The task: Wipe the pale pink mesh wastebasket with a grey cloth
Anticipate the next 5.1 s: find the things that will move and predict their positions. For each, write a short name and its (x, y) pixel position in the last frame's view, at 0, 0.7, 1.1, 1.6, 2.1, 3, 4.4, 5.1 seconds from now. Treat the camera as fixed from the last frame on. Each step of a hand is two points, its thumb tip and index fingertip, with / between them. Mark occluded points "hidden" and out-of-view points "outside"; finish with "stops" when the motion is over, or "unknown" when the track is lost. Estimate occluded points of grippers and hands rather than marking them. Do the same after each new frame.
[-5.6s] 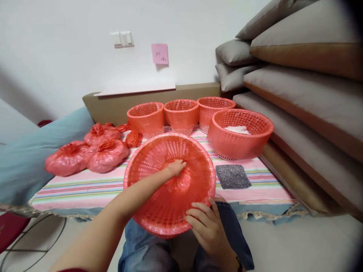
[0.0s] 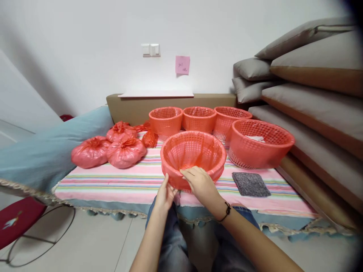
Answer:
red mesh wastebasket: (193, 160) (196, 159) (199, 159) (200, 158) (199, 158) (203, 157) (205, 155) (207, 155)
empty red plastic bin liner: (192, 156) (196, 156) (198, 156) (199, 157) (198, 156) hidden (203, 153) (205, 154)
left hand: (169, 175)/(173, 174) (178, 175)/(180, 177) (182, 185)/(181, 185) (183, 180)/(183, 179) (183, 176)/(183, 177) unknown
right hand: (185, 176)/(179, 171) (206, 172)/(201, 158) (204, 172)/(196, 169) (221, 167)/(214, 167) (197, 173)/(190, 166) (216, 170)/(206, 166) (216, 167)/(208, 165) (230, 165)/(222, 162)

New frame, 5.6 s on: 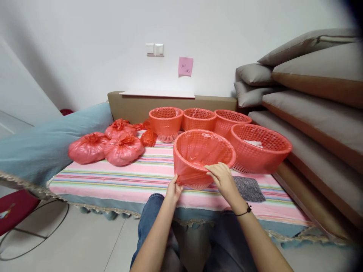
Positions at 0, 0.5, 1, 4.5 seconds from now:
left hand: (178, 174)/(180, 174) (178, 170)/(182, 169) (174, 170)/(180, 170) (164, 171)/(166, 165)
right hand: (208, 171)/(204, 168) (203, 172)/(197, 167) (208, 172)/(202, 162) (250, 191)/(246, 184)

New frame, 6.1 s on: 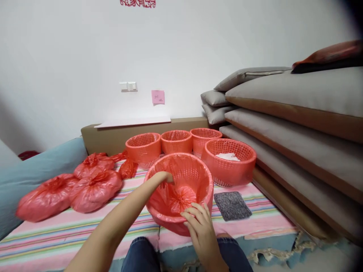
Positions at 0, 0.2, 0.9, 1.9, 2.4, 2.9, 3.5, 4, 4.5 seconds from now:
red mesh wastebasket: (180, 193) (181, 187) (170, 188) hidden hidden hidden (103, 149) (175, 114) (206, 115)
empty red plastic bin liner: (180, 190) (181, 181) (169, 181) hidden hidden hidden (101, 150) (175, 114) (206, 113)
pale pink mesh wastebasket: (229, 162) (229, 162) (229, 162) (180, 179) (180, 179) (180, 179) (180, 179) (180, 179) (174, 177)
red plastic bag with white stuffing: (229, 158) (229, 158) (228, 159) (179, 174) (179, 174) (179, 174) (179, 174) (179, 174) (175, 172)
lined red wastebasket with white stuffing: (204, 139) (204, 139) (204, 139) (203, 141) (206, 143) (232, 165) stops
left hand: (182, 186)/(180, 184) (181, 186)/(183, 192) (156, 192)/(160, 197) unknown
right hand: (190, 220)/(181, 214) (194, 206)/(187, 190) (234, 165)/(232, 166) (203, 147)/(199, 139) (211, 141)/(210, 143) (243, 167)/(238, 165) (159, 158)/(141, 157) (196, 113)/(195, 119) (217, 112)/(215, 115)

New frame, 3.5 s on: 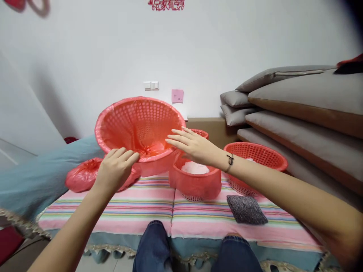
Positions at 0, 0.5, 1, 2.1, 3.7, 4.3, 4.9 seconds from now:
red mesh wastebasket: (141, 136) (198, 111) (227, 114) (260, 106) (223, 140) stops
empty red plastic bin liner: (141, 136) (198, 111) (227, 112) (260, 103) (224, 138) stops
pale pink mesh wastebasket: (195, 177) (195, 177) (189, 171) (150, 163) (150, 163) (150, 163) (152, 174)
red plastic bag with white stuffing: (195, 170) (195, 170) (190, 166) (151, 167) (151, 167) (151, 167) (154, 170)
lined red wastebasket with white stuffing: (254, 168) (254, 168) (254, 168) (246, 164) hidden (200, 174) (229, 168)
left hand: (130, 158)/(134, 164) (182, 134)/(180, 116) (180, 174)/(183, 177) (237, 163)/(240, 165) unknown
right hand: (183, 149)/(168, 146) (218, 111)/(216, 117) (239, 112)/(236, 115) (285, 105)/(277, 111) (226, 139)/(224, 140) (225, 183)/(217, 174) (250, 170)/(245, 172)

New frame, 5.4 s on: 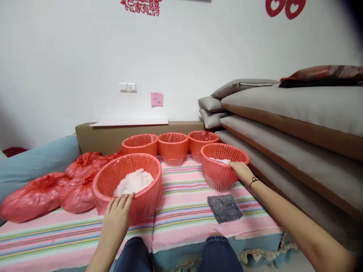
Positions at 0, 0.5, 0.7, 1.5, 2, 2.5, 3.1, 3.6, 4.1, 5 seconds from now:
pale pink mesh wastebasket: (128, 188) (130, 186) (132, 185) (167, 203) stops
red plastic bag with white stuffing: (132, 184) (132, 182) (135, 180) (175, 198) (174, 201) (172, 189) (171, 183) (169, 174) (167, 182) (167, 170)
left hand: (123, 208)/(134, 194) (129, 194)/(133, 197) (132, 193)/(137, 195) (145, 226)/(138, 215) (151, 230)/(159, 228) (109, 212)/(136, 197) (126, 170)/(138, 167) (134, 154)/(132, 152) (135, 168)/(134, 164) (110, 152)/(105, 153)
right hand: (232, 166)/(230, 168) (230, 165)/(227, 164) (232, 170)/(223, 159) (205, 214)/(199, 212) (203, 233)/(188, 229) (220, 213)/(203, 202) (215, 170)/(208, 169) (193, 154)/(192, 152) (193, 179)/(190, 166) (210, 140)/(208, 143)

